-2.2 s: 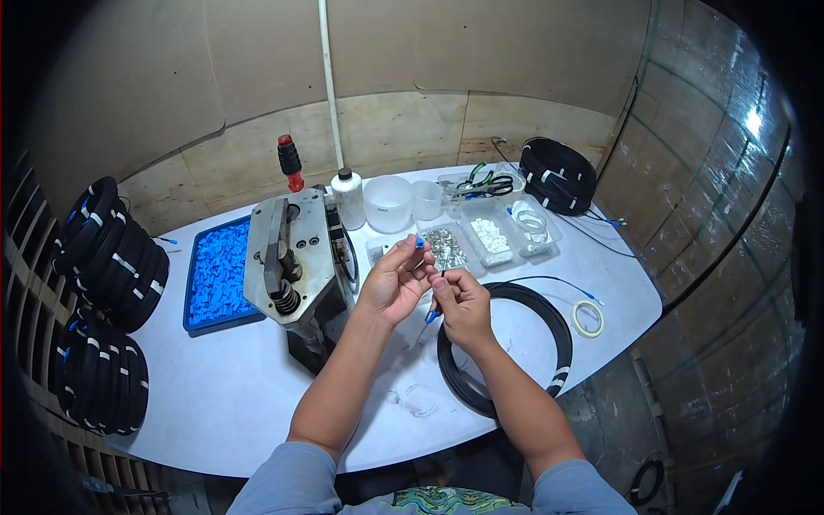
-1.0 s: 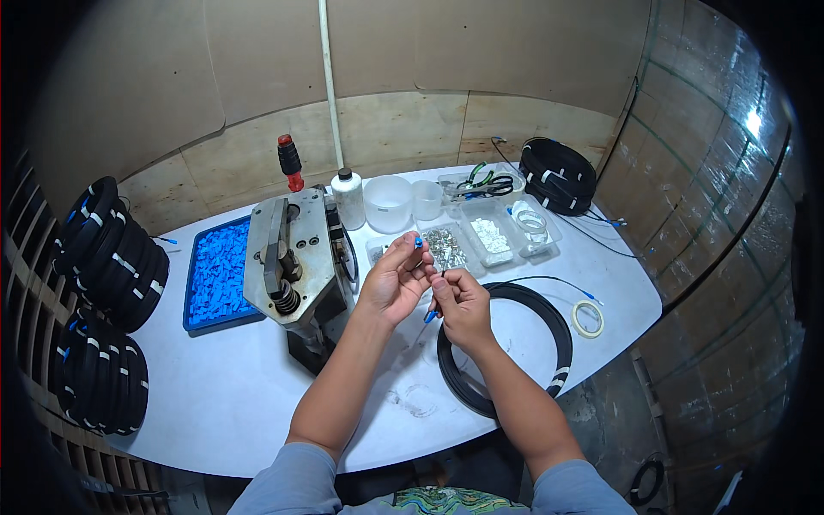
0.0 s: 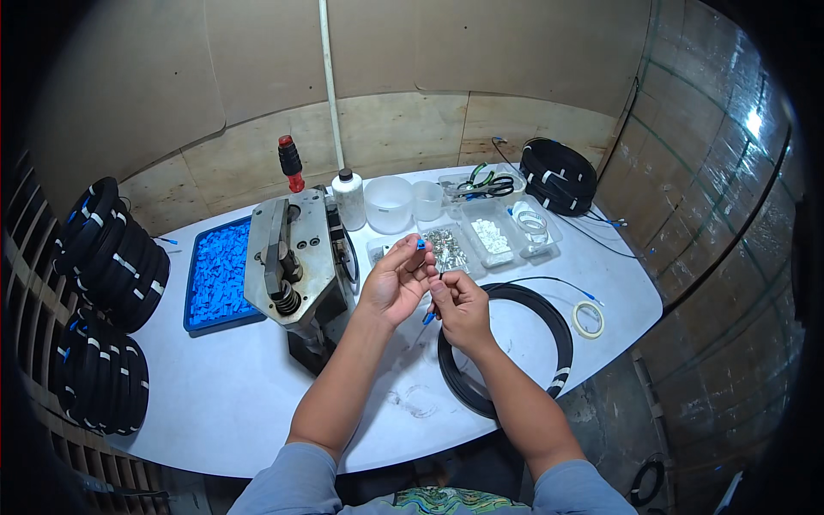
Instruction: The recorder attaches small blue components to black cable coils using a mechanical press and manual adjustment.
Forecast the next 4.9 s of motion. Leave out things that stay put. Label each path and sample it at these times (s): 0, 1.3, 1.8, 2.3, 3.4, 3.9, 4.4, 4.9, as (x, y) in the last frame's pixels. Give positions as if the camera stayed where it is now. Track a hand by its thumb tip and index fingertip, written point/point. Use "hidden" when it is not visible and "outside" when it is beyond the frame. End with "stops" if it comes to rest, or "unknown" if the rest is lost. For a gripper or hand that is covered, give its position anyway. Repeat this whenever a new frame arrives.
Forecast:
blue connector boot sleeve: (427, 318) (425, 320) (425, 321) (424, 321) (408, 321) (423, 319) (436, 328) (439, 328)
right hand: (434, 282)/(431, 286) (430, 286)/(429, 289) (430, 286)/(428, 291) (429, 288)/(427, 292) (419, 295)/(423, 304) (435, 282)/(428, 290) (430, 287)/(425, 297) (430, 288)/(427, 297)

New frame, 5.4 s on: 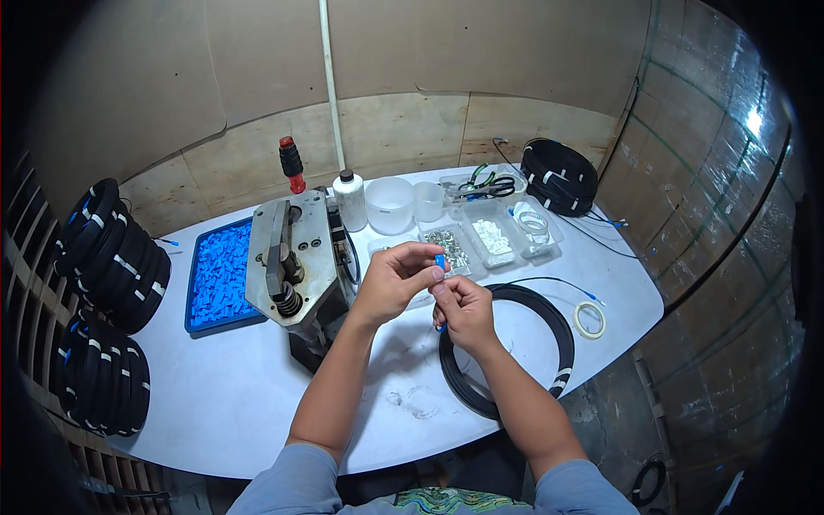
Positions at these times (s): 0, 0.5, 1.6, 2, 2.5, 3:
small blue connector: (440, 261) (421, 246) (439, 266) (437, 258) (438, 260) (445, 264)
blue connector boot sleeve: (443, 328) hidden hidden (435, 282) (440, 275) (447, 275)
left hand: (438, 270)/(442, 253) (421, 256)/(421, 238) (438, 276)/(440, 260) (437, 264)/(439, 252) (433, 259)/(444, 260) (442, 263)/(453, 273)
right hand: (436, 285)/(431, 295) (415, 306)/(414, 303) (436, 287)/(455, 279) (432, 291)/(423, 294) (437, 286)/(425, 294) (441, 282)/(431, 295)

